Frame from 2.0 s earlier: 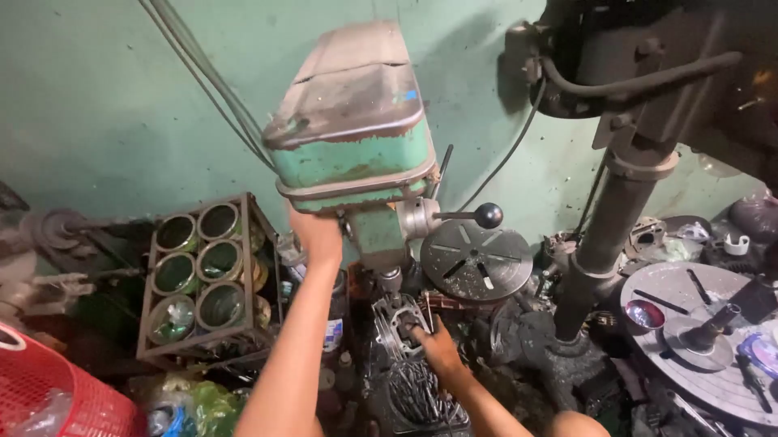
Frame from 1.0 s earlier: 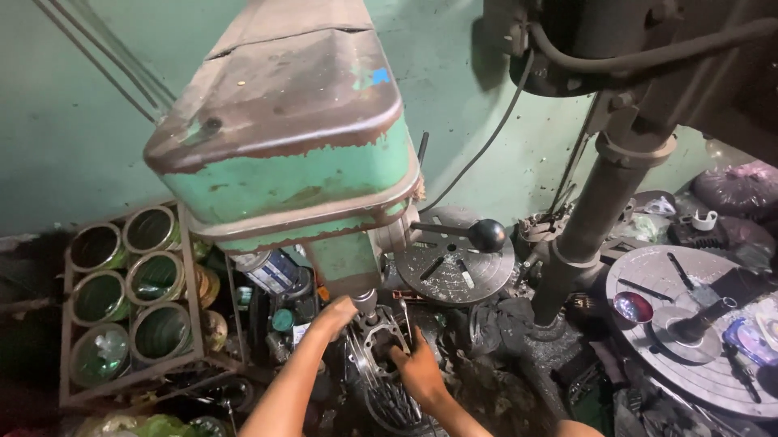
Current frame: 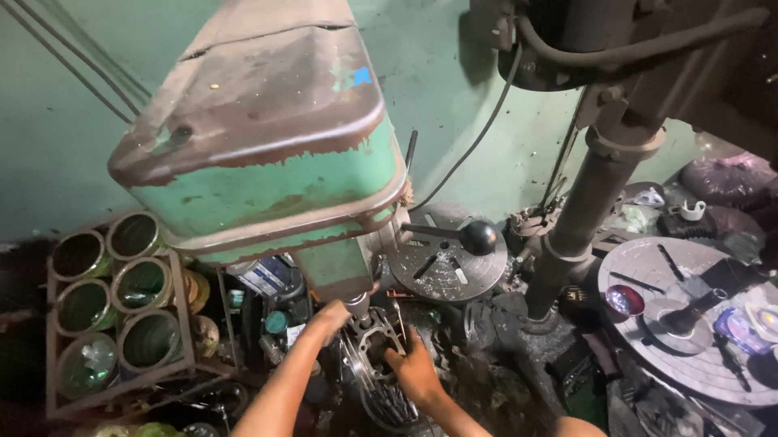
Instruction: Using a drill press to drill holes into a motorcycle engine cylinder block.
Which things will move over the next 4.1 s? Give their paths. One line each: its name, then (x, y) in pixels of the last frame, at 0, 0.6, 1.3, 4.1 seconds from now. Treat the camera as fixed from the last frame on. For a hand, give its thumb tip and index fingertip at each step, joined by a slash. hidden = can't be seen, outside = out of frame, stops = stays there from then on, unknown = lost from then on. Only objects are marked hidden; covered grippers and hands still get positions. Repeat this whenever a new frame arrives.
slim steel drill bit: (399, 322) (399, 323) (400, 320) (416, 321)
steel drill chuck: (357, 307) (356, 307) (358, 306) (382, 305)
left hand: (370, 298)/(346, 300) (377, 288)/(371, 288) (379, 292)/(370, 291) (387, 381)/(372, 368)
right hand: (387, 351)/(389, 329) (386, 351)/(393, 326) (388, 347)/(407, 324) (403, 348)/(406, 327)

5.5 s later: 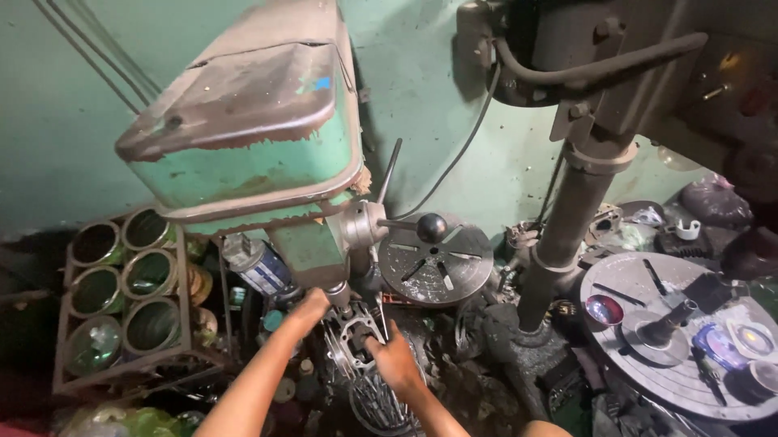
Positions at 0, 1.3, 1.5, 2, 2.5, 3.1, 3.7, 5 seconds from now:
left hand: (335, 286)/(344, 287) (354, 280)/(367, 292) (351, 281)/(366, 285) (360, 278)/(352, 285) (360, 277)/(365, 305) (357, 282)/(354, 277) (357, 282)/(349, 277) (339, 292)/(338, 294)

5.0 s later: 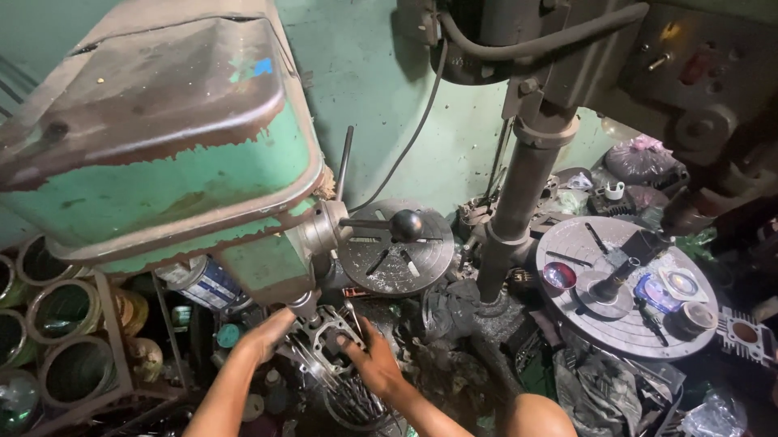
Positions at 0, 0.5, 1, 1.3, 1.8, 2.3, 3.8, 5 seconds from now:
left hand: (303, 300)/(301, 301) (315, 291)/(325, 289) (323, 289)/(312, 290) (320, 290)/(318, 286) (314, 290)/(324, 287) (318, 288)/(318, 287) (315, 289)/(321, 282) (325, 290)/(319, 284)

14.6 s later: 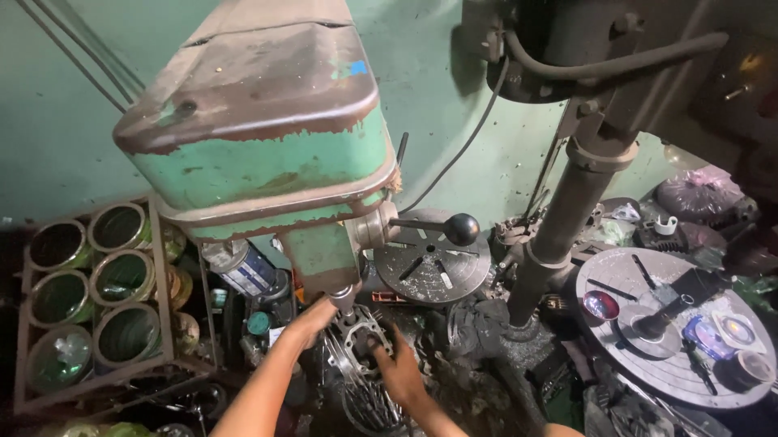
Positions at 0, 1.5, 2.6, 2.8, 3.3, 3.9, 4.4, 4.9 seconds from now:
left hand: (358, 284)/(353, 280) (361, 283)/(354, 276) (363, 285)/(355, 275) (363, 286)/(355, 276) (365, 286)/(359, 274) (365, 285)/(357, 277) (364, 285)/(360, 278) (364, 285)/(370, 295)

